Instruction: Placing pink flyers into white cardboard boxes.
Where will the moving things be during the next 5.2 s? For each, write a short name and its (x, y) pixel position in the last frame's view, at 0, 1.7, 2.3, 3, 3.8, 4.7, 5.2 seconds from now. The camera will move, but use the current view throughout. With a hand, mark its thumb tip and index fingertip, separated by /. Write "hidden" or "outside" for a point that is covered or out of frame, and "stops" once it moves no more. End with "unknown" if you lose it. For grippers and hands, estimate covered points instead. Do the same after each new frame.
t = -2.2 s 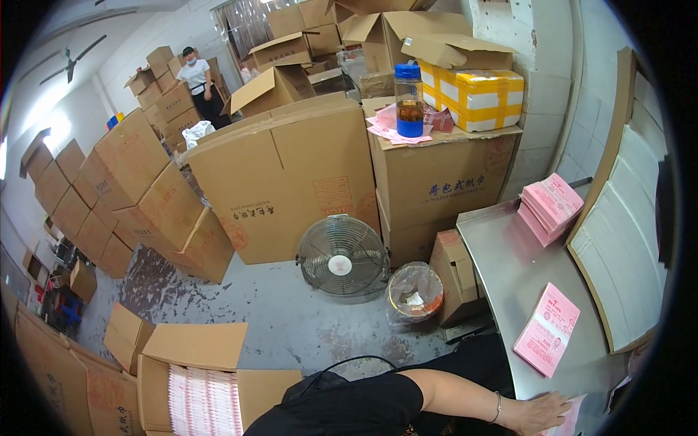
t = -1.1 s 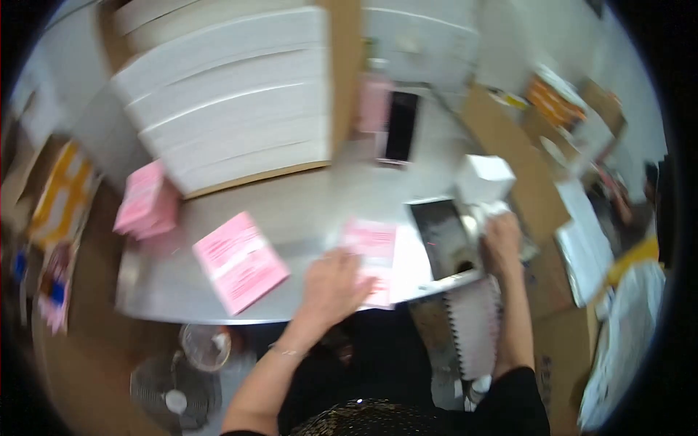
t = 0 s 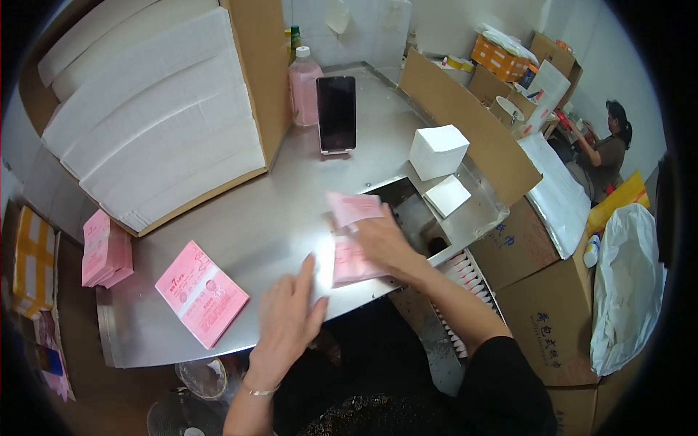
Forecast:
pink printed plastic sleeve: hidden (210, 282) (325, 270) (321, 262) (328, 260) (342, 259) (391, 224)
folded white tissues: hidden hidden hidden hidden (434, 134) (337, 279) hidden
left hand: (321, 300)/(318, 264) (211, 294)/(208, 289) (323, 289)/(326, 282) (336, 290)/(321, 258) (337, 279)/(318, 268) (340, 293)/(331, 263) (318, 327)/(325, 309)
right hand: (355, 235)/(351, 220) (461, 187)/(466, 188) (464, 199)/(462, 183) (410, 219)/(415, 206) (432, 140)/(435, 140) (353, 298)/(336, 286) (398, 225)/(400, 234)

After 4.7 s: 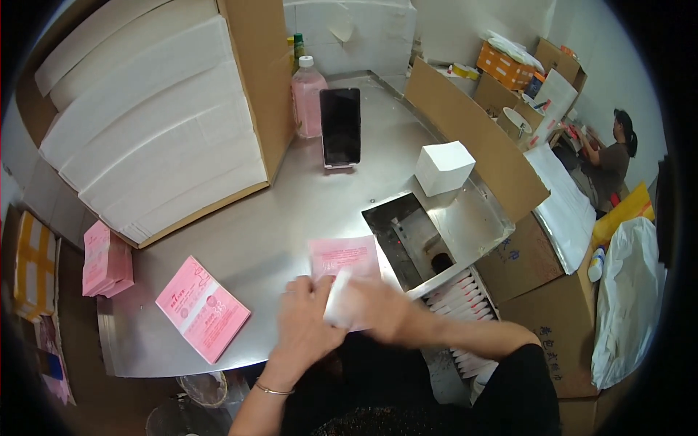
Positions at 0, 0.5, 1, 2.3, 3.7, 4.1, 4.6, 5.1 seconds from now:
pink printed plastic sleeve: (346, 277) (396, 239) (424, 244) hidden hidden hidden hidden hidden
pink printed plastic sleeve: hidden hidden (201, 305) (336, 290) (344, 283) (356, 288) stops
tall stack of white tissues: (444, 168) (444, 168) (448, 201) (462, 202) stops
folded white tissues: hidden hidden hidden (464, 181) (351, 314) (361, 307) stops
left hand: (343, 311)/(335, 281) (320, 344)/(327, 327) (196, 328)/(191, 316) (327, 302)/(326, 296) (335, 314)/(329, 283) (344, 319)/(335, 281) stops
right hand: (357, 316)/(339, 304) (403, 241)/(405, 249) (437, 201)/(446, 172) (462, 198)/(462, 181) (359, 343)/(349, 330) (434, 254)/(421, 224) (461, 198)/(459, 181) (458, 198)/(459, 190)

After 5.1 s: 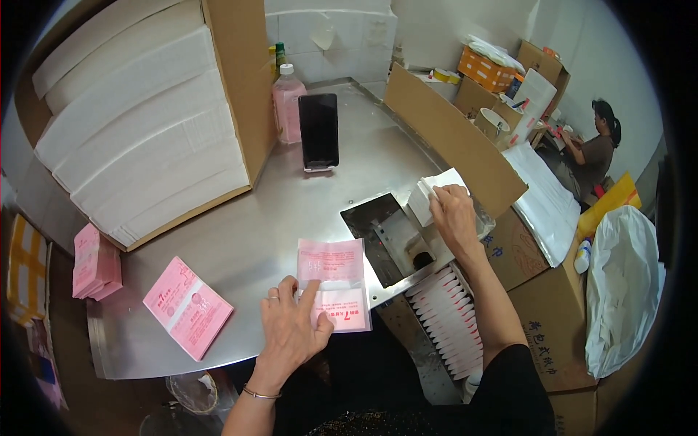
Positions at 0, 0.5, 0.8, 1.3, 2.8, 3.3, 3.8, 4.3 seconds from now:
pink printed plastic sleeve: (334, 286) (333, 285) (330, 287) (373, 236) hidden hidden hidden hidden
pink printed plastic sleeve: hidden hidden hidden hidden (312, 261) (314, 280) (321, 274) (379, 251)
folded white tissues: (442, 183) (445, 183) (345, 264) hidden hidden hidden hidden hidden
folded white tissues: hidden hidden hidden hidden hidden (440, 187) (328, 308) hidden
left hand: (323, 316)/(313, 283) (322, 315)/(313, 284) (321, 316)/(311, 280) (298, 336)/(303, 326) (338, 315)/(318, 274) (334, 305)/(307, 278) (318, 313)/(308, 274) (266, 333)/(266, 323)
right hand: (434, 198)/(435, 189) (436, 198)/(435, 187) (367, 282)/(355, 263) (376, 241)/(375, 237) (322, 295)/(316, 276) (430, 201)/(436, 195) (333, 335)/(317, 321) (386, 248)/(388, 249)

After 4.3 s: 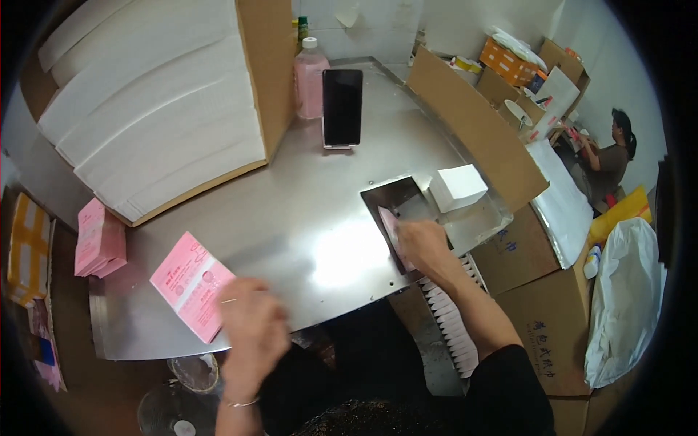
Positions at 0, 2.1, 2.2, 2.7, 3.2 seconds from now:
pink printed plastic sleeve: hidden (324, 247) (323, 270) (349, 263) (355, 272)
left hand: (274, 317)/(276, 307) (342, 286)/(327, 241) (334, 292)/(322, 255) (345, 291)/(333, 265) (344, 297)/(345, 268)
right hand: (402, 233)/(403, 234) (326, 273)/(322, 258) (375, 254)/(372, 242) (453, 195)/(452, 180) (450, 192)/(455, 177)

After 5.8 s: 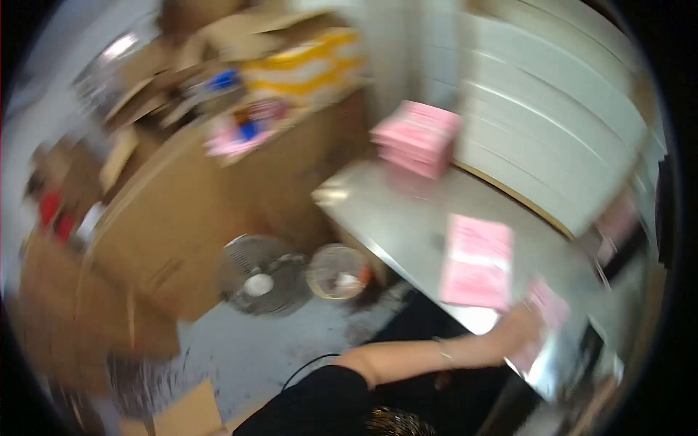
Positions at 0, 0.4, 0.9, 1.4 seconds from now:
pink printed plastic sleeve: (538, 322) (526, 327) (527, 325) (538, 348)
folded white tissues: hidden (610, 377) (610, 372) (517, 370)
left hand: (529, 339)/(531, 333) (520, 343)/(515, 335) (522, 341)/(515, 334) (509, 363)/(534, 336)
right hand: (601, 386)/(603, 390) (604, 378)/(608, 375) (601, 377)/(604, 374) (526, 381)/(539, 360)

